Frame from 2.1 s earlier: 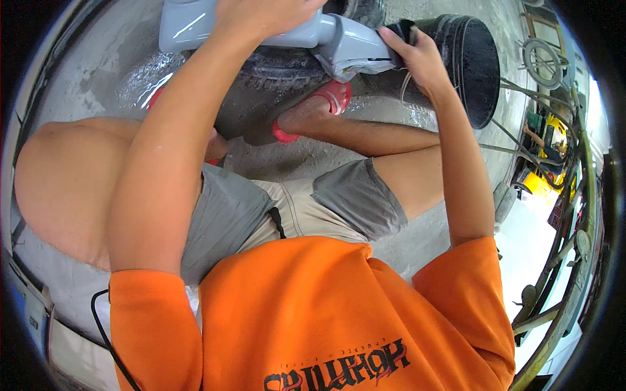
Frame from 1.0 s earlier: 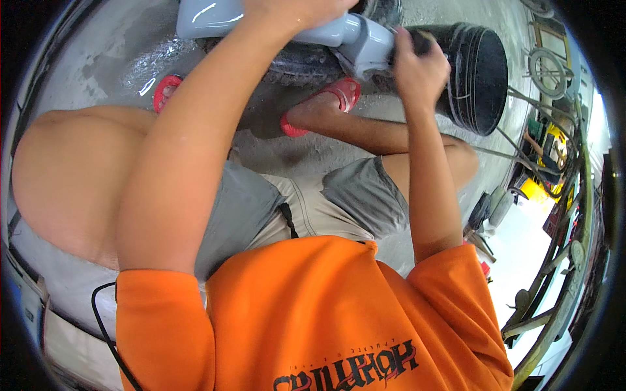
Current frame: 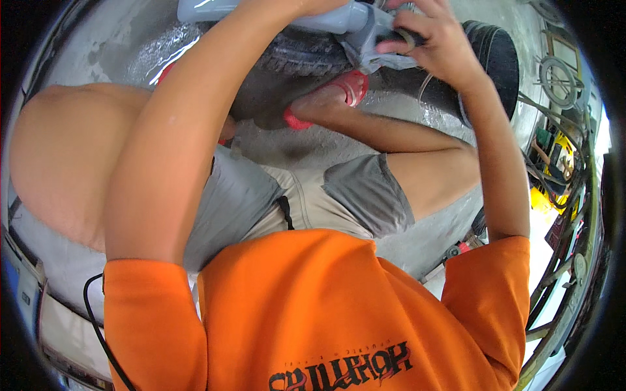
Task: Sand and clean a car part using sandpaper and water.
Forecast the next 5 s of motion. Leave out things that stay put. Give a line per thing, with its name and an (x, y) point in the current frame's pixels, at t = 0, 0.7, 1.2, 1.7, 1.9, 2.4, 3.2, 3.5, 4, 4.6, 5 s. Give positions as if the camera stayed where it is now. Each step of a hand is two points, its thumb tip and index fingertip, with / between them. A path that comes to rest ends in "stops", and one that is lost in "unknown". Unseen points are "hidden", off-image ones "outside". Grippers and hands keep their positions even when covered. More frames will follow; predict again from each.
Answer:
grey car side mirror housing: (289, 10) (288, 13) (295, 12) outside outside outside outside outside outside outside outside
black folded sandpaper: (409, 39) (416, 38) (436, 49) (439, 54) (411, 74) (390, 36) (439, 91) (351, 33) (385, 22) (360, 25) (392, 66)
right hand: (391, 50)/(400, 27) (398, 46)/(411, 29) (412, 53)/(417, 41) (418, 55)/(431, 48) (403, 66)/(419, 47) (364, 41)/(407, 26) (432, 84)/(435, 70) (346, 41)/(378, 23) (354, 19)/(379, 33) (326, 27)/(374, 26) (411, 84)/(366, 61)

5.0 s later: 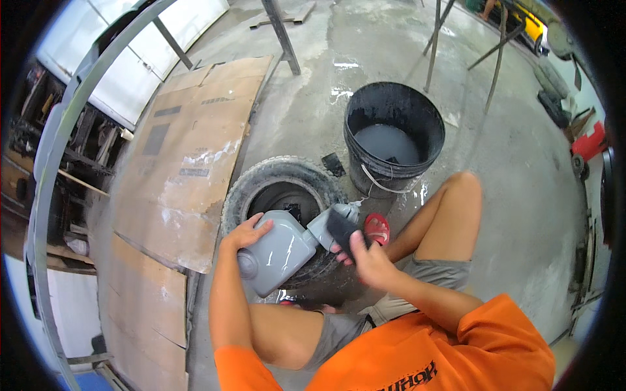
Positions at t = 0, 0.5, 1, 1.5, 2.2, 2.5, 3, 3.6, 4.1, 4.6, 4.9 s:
grey car side mirror housing: (286, 248) (291, 245) (291, 254) (286, 257) (282, 257) (277, 259) (275, 265) (284, 268) (289, 264) stops
black folded sandpaper: (344, 234) (355, 234) (358, 252) (349, 245) (342, 230) (334, 225) (325, 228) (319, 227) (324, 209) (316, 207) (316, 204)
left hand: (272, 219)/(258, 216) (265, 210)/(256, 220) (263, 226)/(249, 231) (250, 248)/(240, 256) (263, 243)/(250, 254) (264, 240)/(252, 250) (266, 236)/(253, 250) (255, 236)/(242, 246) stops
right hand: (353, 235)/(339, 241) (359, 231)/(349, 238) (364, 246)/(352, 245) (356, 239)/(344, 243) (348, 244)/(342, 213) (336, 240)/(330, 214) (332, 238)/(316, 217) (324, 232)/(305, 220) (327, 220)/(316, 201) (321, 223)/(311, 199) (321, 223)/(313, 200)

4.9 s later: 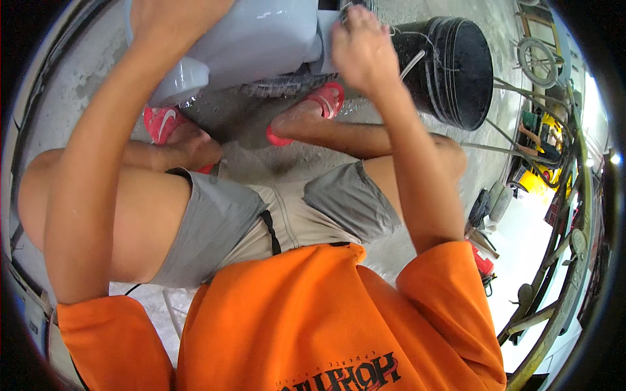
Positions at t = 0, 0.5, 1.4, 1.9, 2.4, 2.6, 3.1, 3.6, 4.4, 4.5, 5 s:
grey car side mirror housing: (254, 39) (259, 41) (258, 26) (262, 26) (257, 24) (258, 23) (250, 30) (246, 27) (249, 30) (254, 32) (259, 32)
black folded sandpaper: (346, 18) (355, 30) (356, 57) (354, 17) (345, 40) (345, 41) (323, 46) (334, 79) (326, 47) (356, 29) (357, 52)
right hand: (328, 38)/(345, 12) (335, 35)/(367, 22) (342, 34)/(372, 34) (340, 25)/(371, 24) (331, 42)/(360, 24) (330, 49)/(357, 27) (323, 67)/(325, 25) (323, 76)/(321, 33) (326, 47)/(343, 19) (333, 33)/(353, 14) (337, 36)/(369, 29)

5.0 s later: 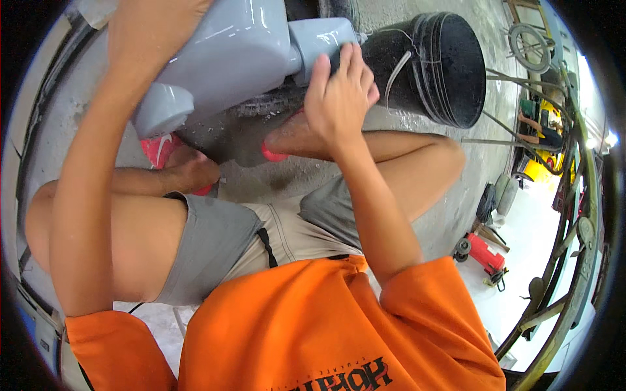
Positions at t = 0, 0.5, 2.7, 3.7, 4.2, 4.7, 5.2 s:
black folded sandpaper: (340, 61) (341, 42) (326, 61) (315, 44) (333, 59) (327, 66) (307, 68)
right hand: (317, 47)/(351, 35) (319, 58)/(354, 47) (326, 74)/(327, 38) (313, 63)/(302, 29) (320, 60)/(315, 29) (317, 66)/(316, 33) (301, 77)/(309, 38)

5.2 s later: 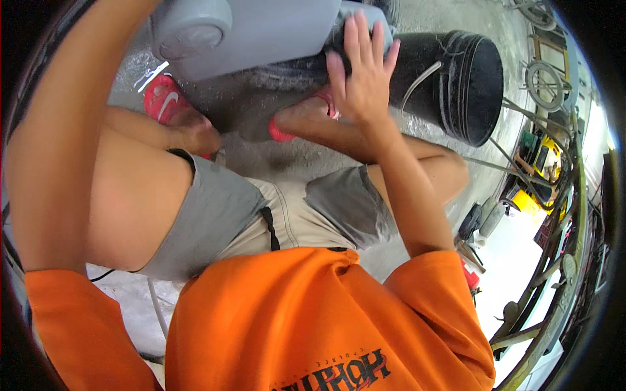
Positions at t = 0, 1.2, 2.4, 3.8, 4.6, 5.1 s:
grey car side mirror housing: (266, 25) (266, 21) (271, 19) (281, 23) (287, 19) (280, 18)
black folded sandpaper: (341, 54) (359, 23) (371, 32) (369, 36) (370, 85) (371, 66)
right hand: (333, 62)/(351, 26) (349, 40)/(341, 11) (370, 47)/(371, 12) (371, 52)/(365, 15) (356, 75)/(390, 50) (357, 55)/(392, 43)

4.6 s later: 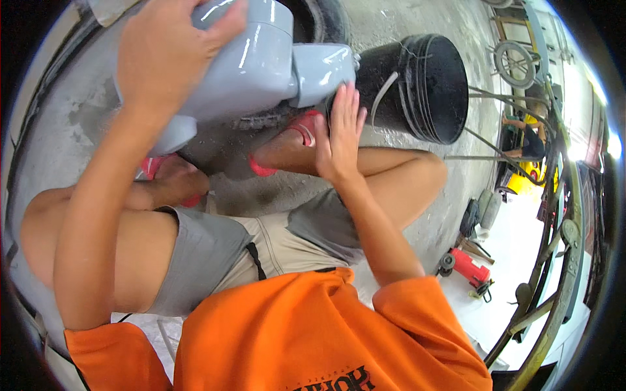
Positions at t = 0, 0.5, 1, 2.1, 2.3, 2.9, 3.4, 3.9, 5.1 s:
grey car side mirror housing: (240, 66) (234, 67) (231, 73) (233, 72) (232, 71) (236, 65) (239, 58) (234, 55) (224, 58)
black folded sandpaper: (331, 109) (328, 92) (296, 72) (321, 58) (306, 69) (326, 51) (287, 88) (330, 76) (358, 121)
left hand: (235, 10)/(196, 6) (235, 2)/(197, 1) outside/(201, 2) outside/(202, 2) (239, 1)/(202, 5) outside outside/(189, 1) outside outside/(203, 3)
right hand: (316, 103)/(344, 71) (313, 84)/(344, 65) (294, 96)/(298, 58) (312, 65)/(303, 42) (305, 72)/(299, 47) (308, 64)/(336, 45) (285, 74)/(324, 57) (301, 76)/(342, 78) (346, 113)/(353, 109)

